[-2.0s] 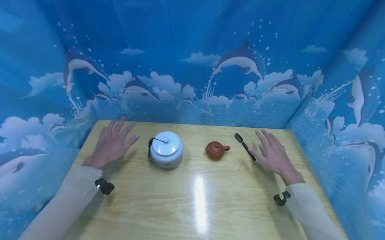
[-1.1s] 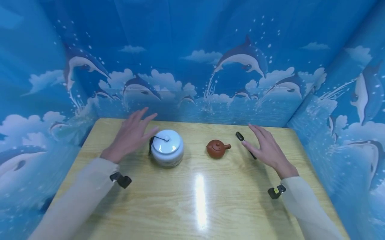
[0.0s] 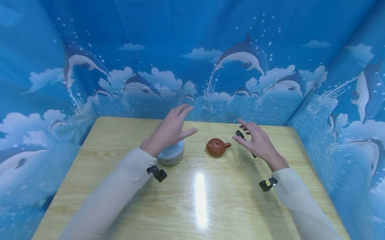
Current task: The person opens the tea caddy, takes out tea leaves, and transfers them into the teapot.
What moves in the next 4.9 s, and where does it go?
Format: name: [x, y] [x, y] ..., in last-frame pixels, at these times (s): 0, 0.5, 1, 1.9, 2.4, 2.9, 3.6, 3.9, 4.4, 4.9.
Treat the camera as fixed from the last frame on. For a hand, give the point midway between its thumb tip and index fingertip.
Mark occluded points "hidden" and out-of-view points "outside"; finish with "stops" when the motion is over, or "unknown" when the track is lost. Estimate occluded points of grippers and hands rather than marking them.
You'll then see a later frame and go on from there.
small brown clay teapot lid: [217, 144] [217, 144] [217, 144] [217, 144] [217, 143] [217, 143] [220, 144] [224, 147] [231, 157] [229, 164]
left hand: [195, 118] [208, 124] [214, 133] [214, 142] stops
right hand: [235, 128] [229, 129] [226, 132] [220, 138] [218, 141] [217, 143] [222, 143] [226, 147] [232, 156] [231, 164]

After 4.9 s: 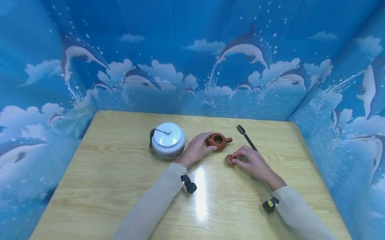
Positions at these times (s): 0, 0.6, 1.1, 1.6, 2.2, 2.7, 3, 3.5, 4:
right hand: [232, 159] [231, 163] [231, 163] [231, 157] [224, 145] [216, 139] [210, 135] [196, 130] [183, 130]

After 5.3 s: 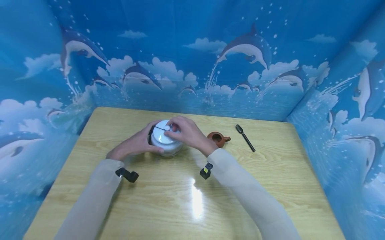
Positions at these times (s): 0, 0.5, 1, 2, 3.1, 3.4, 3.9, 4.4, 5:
white tea caddy lid with tassel: [165, 132] [166, 132] [165, 132] [165, 132] [168, 135] [170, 142] [182, 156] [195, 173] [196, 178]
right hand: [164, 131] [163, 130] [164, 131] [165, 130] [167, 133] [170, 141] [181, 155] [194, 173] [195, 179]

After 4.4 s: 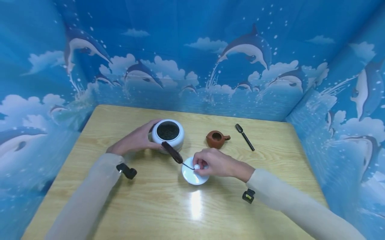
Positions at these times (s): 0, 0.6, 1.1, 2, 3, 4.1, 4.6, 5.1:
dark long-handled tea scoop: [245, 137] [245, 137] [245, 137] [245, 137] [245, 137] [246, 138] [249, 135] [254, 133]
right hand: [194, 170] [195, 177] [194, 177] [223, 152] [250, 141] [253, 146] [258, 138] [266, 130]

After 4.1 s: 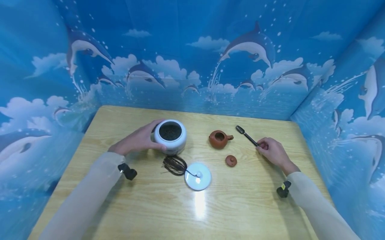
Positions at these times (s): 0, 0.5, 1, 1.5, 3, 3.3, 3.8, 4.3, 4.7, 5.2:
dark long-handled tea scoop: [249, 137] [252, 135] [257, 133] [258, 124] [217, 118] [208, 118] [193, 121] [186, 124] [183, 130] [183, 130]
right hand: [256, 146] [262, 137] [270, 130] [272, 121] [231, 114] [221, 114] [204, 115] [189, 121] [183, 126] [183, 127]

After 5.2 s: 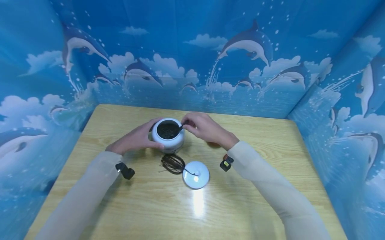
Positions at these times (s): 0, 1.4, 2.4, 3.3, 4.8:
dark long-handled tea scoop: [180, 129] [181, 127] [186, 123] [207, 116] [237, 131]
right hand: [181, 126] [184, 124] [195, 119] [219, 113] [248, 128]

